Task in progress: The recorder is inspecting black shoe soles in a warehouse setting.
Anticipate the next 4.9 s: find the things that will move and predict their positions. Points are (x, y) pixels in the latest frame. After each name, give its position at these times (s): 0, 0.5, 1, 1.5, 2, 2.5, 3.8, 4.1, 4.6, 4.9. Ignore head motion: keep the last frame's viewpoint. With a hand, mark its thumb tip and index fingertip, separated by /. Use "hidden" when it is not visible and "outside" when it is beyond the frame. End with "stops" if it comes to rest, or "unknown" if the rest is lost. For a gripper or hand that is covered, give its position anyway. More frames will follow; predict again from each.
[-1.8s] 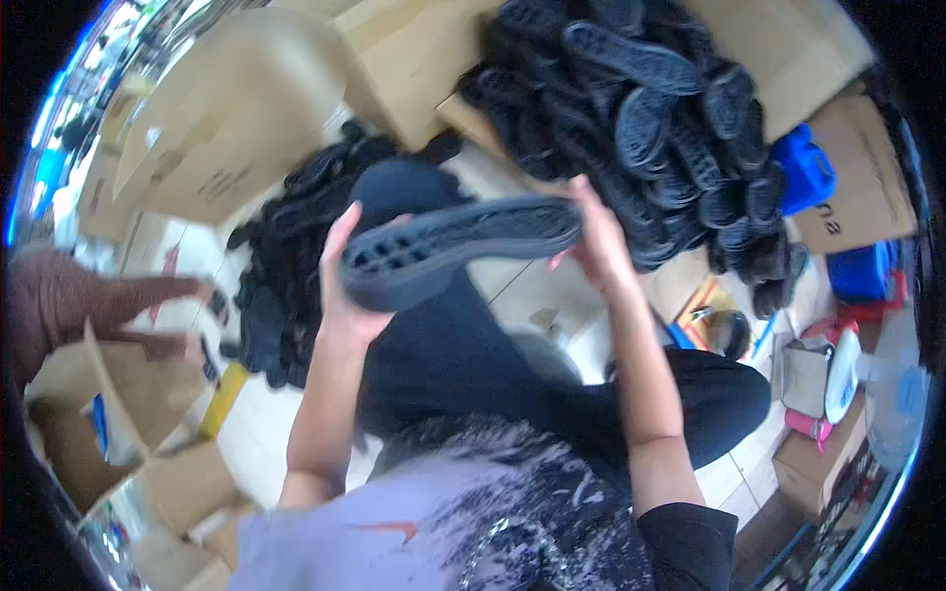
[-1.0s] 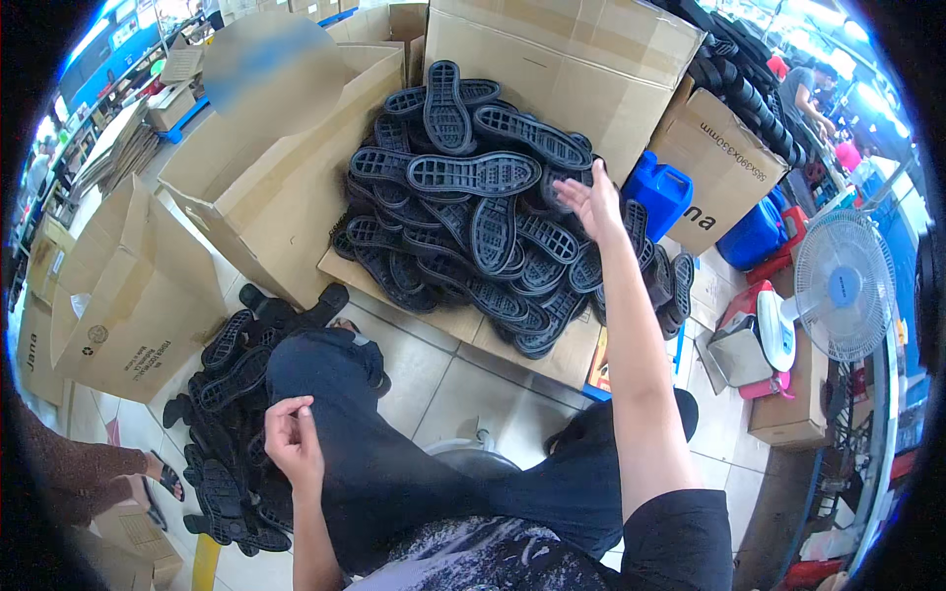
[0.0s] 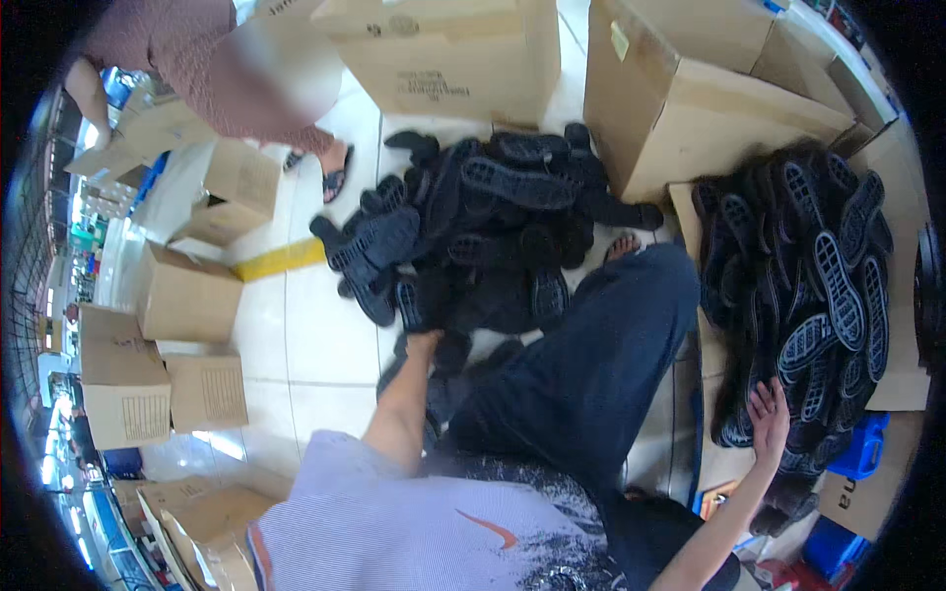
black shoe sole: (418, 306) (445, 300) (649, 257) (612, 347) (642, 398) (627, 298) (842, 440) stops
left hand: (442, 333)/(424, 335) (454, 318)/(435, 304) (611, 359)/(655, 327) (569, 432)/(609, 364) (622, 488)/(680, 469) (691, 339)/(672, 261) (636, 265)/(639, 257) (514, 219)/(515, 213) (475, 331)/(469, 340) (458, 320)/(457, 325)
right hand: (782, 390)/(774, 378) (764, 385)/(755, 374) (773, 374)/(750, 338) (748, 335)/(731, 316) (760, 339)/(746, 326) (697, 359)/(672, 362) (827, 452)/(821, 461) (784, 436)/(782, 431) (769, 433)/(765, 426) (760, 427)/(760, 417)

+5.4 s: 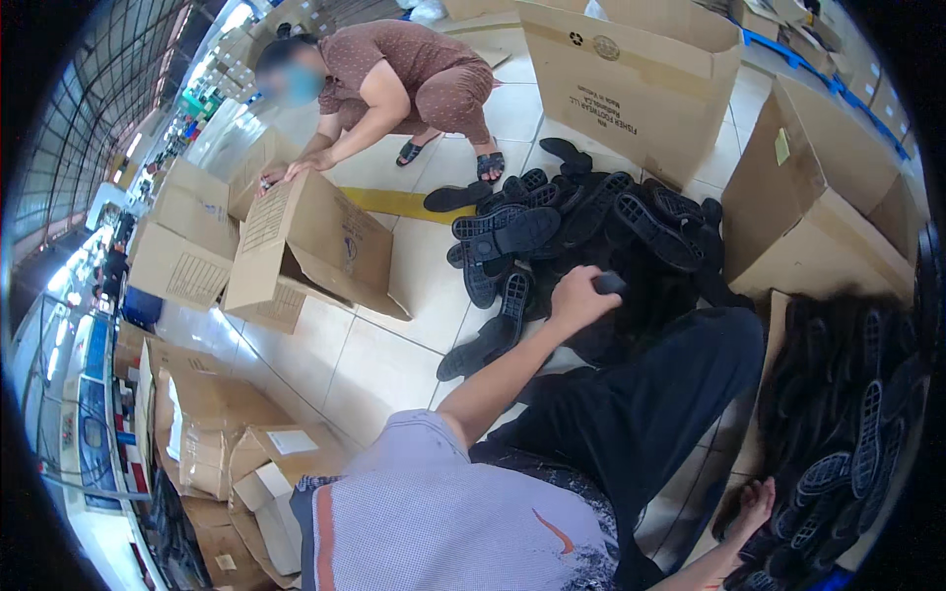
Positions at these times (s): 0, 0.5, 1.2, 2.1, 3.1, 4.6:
black shoe sole: (609, 285) (715, 325) (728, 427) (730, 359) hidden hidden
left hand: (617, 297)/(600, 282) (663, 385)/(691, 400) (648, 442)/(671, 467) (688, 308)/(682, 270) (727, 356)/(745, 344) (522, 388)/(516, 368)
right hand: (768, 487)/(770, 479) (765, 467)/(762, 455) (830, 407)/(819, 381) (806, 409)/(757, 412) outside (834, 548)/(841, 534)

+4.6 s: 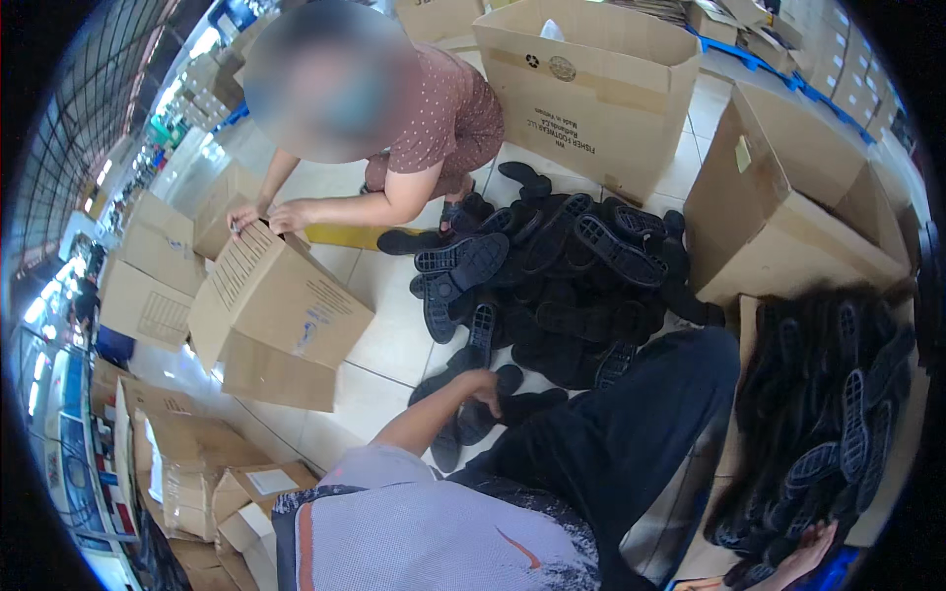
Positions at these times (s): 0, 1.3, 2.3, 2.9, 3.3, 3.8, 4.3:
black shoe sole: hidden (671, 463) (700, 503) (716, 394) (736, 428) (728, 554) (705, 566)
left hand: (494, 416)/(487, 397) (611, 469)/(654, 443) (666, 537)/(683, 537) (720, 373)/(691, 321) (700, 408)/(694, 344) (685, 415)/(706, 393) (694, 406)/(709, 394)
right hand: (832, 531)/(837, 517) (757, 470)/(749, 448) (752, 440)/(736, 425) (767, 450)/(736, 446) (786, 471)/(766, 452) (747, 579)/(746, 575) (715, 590)/outside

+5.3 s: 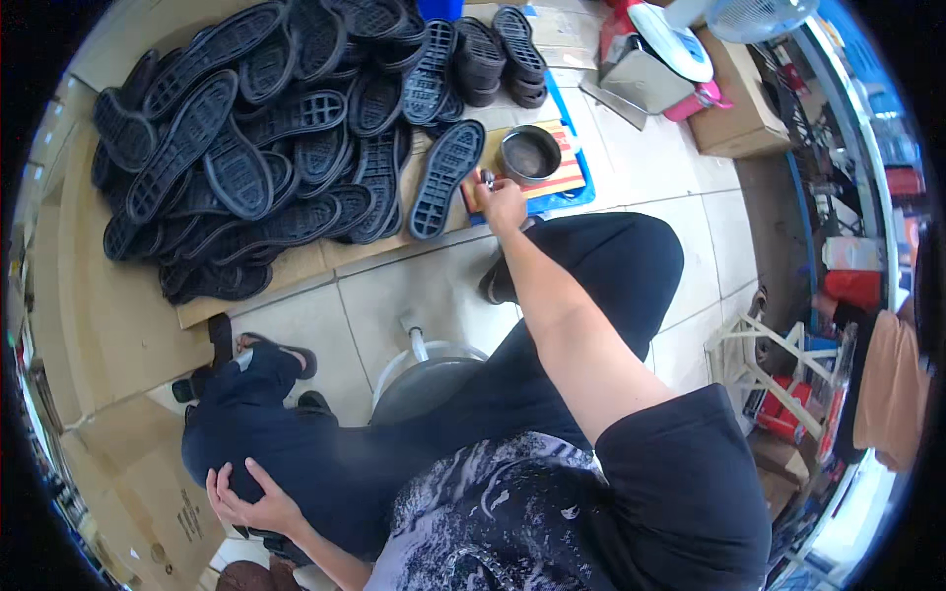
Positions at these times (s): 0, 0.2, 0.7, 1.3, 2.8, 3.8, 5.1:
black shoe sole: (445, 179) (445, 179) (445, 179) (445, 179) (445, 179) (451, 164) (532, 156)
small round metal pot: (529, 155) (529, 155) (529, 155) (536, 151) (616, 208) (622, 203) (622, 203)
small metal tool: (488, 179) (550, 146) (582, 166) hidden (573, 175) (573, 175) (588, 164)
left hand: (241, 463)/(226, 468) (237, 461)/(225, 466) (234, 457)/(223, 463) (236, 452)/(224, 458) (231, 438)/(212, 455) (226, 464)/(216, 469) (234, 478)/(223, 481)
right hand: (482, 184)/(499, 185) (535, 147)/(545, 148) (580, 162)/(585, 174) (565, 160)/(562, 167) (615, 232)/(607, 232) (464, 161)/(463, 171) (583, 177)/(591, 180)

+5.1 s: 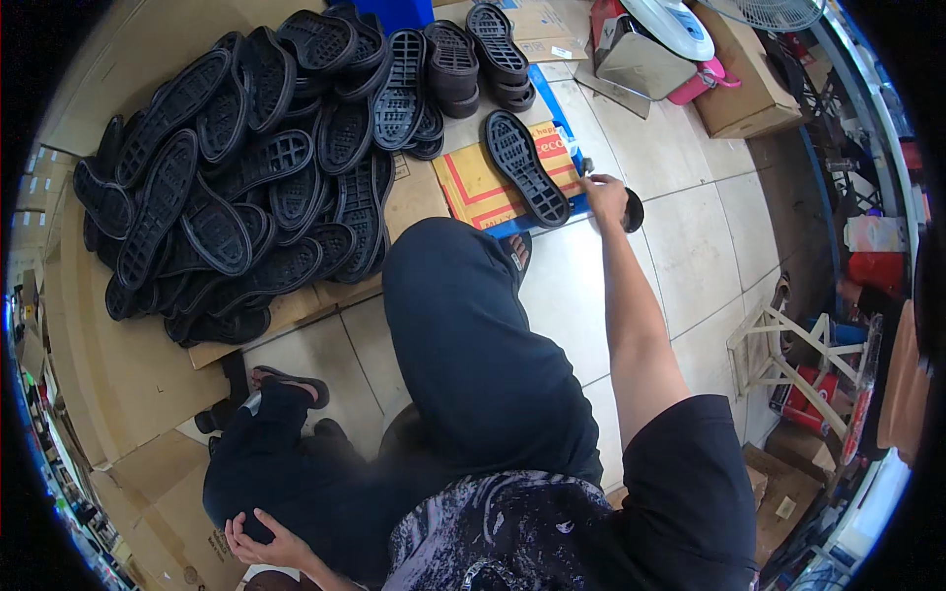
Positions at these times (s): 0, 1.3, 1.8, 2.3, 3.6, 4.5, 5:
black shoe sole: hidden (434, 542) (434, 542) (419, 536) (340, 574) (403, 477) (330, 472)
left hand: (251, 514)/(241, 518) (338, 566)/(342, 566) (432, 505)/(420, 528) (418, 511)/(401, 532) (434, 544)/(403, 573) (467, 523)/(412, 532) (323, 517)/(306, 497)
right hand: (585, 180)/(594, 181) (426, 117)/(431, 96) unknown

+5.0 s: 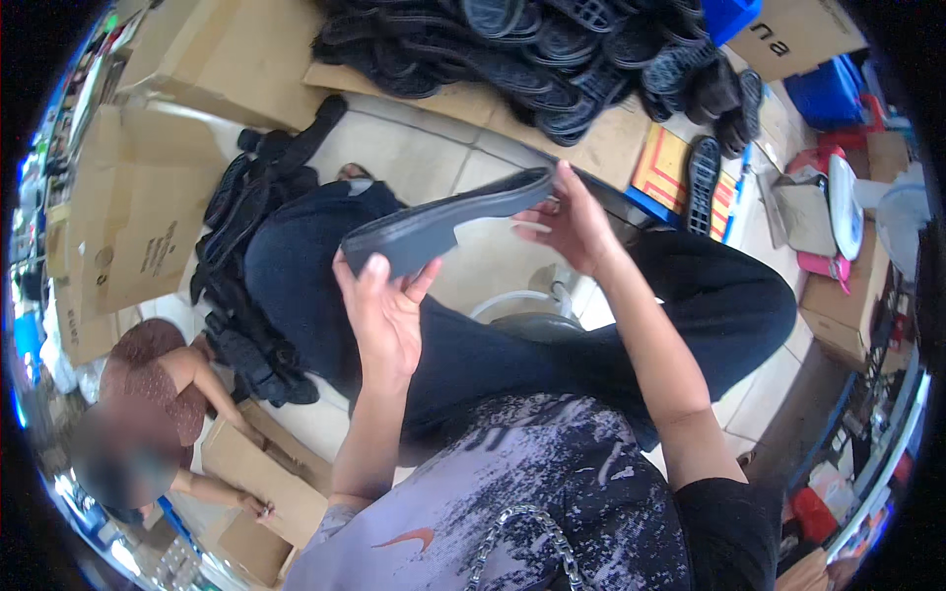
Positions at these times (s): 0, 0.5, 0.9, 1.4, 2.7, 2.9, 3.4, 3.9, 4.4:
black shoe sole: (443, 223) (675, 195) (665, 168) (673, 167) (666, 186) stops
black shoe sole: (388, 326) (388, 326) (388, 326) (388, 326) (388, 326) (390, 329) (324, 335) (431, 267) (481, 294)
left hand: (379, 262)/(365, 233) (382, 281)/(358, 254) (356, 344)/(346, 338) (389, 359)/(379, 358) (403, 348)/(385, 354) (430, 335)/(403, 341) (349, 339)/(342, 341) (445, 361)/(428, 321) (499, 398)/(448, 267)
right hand: (563, 161)/(525, 187) (692, 201)/(696, 195) (650, 190)/(680, 178) (656, 195)/(680, 188) (710, 197)/(711, 199) (704, 190)/(719, 189) (609, 147)/(609, 129) (521, 78)/(444, 87) (548, 158)/(516, 177)

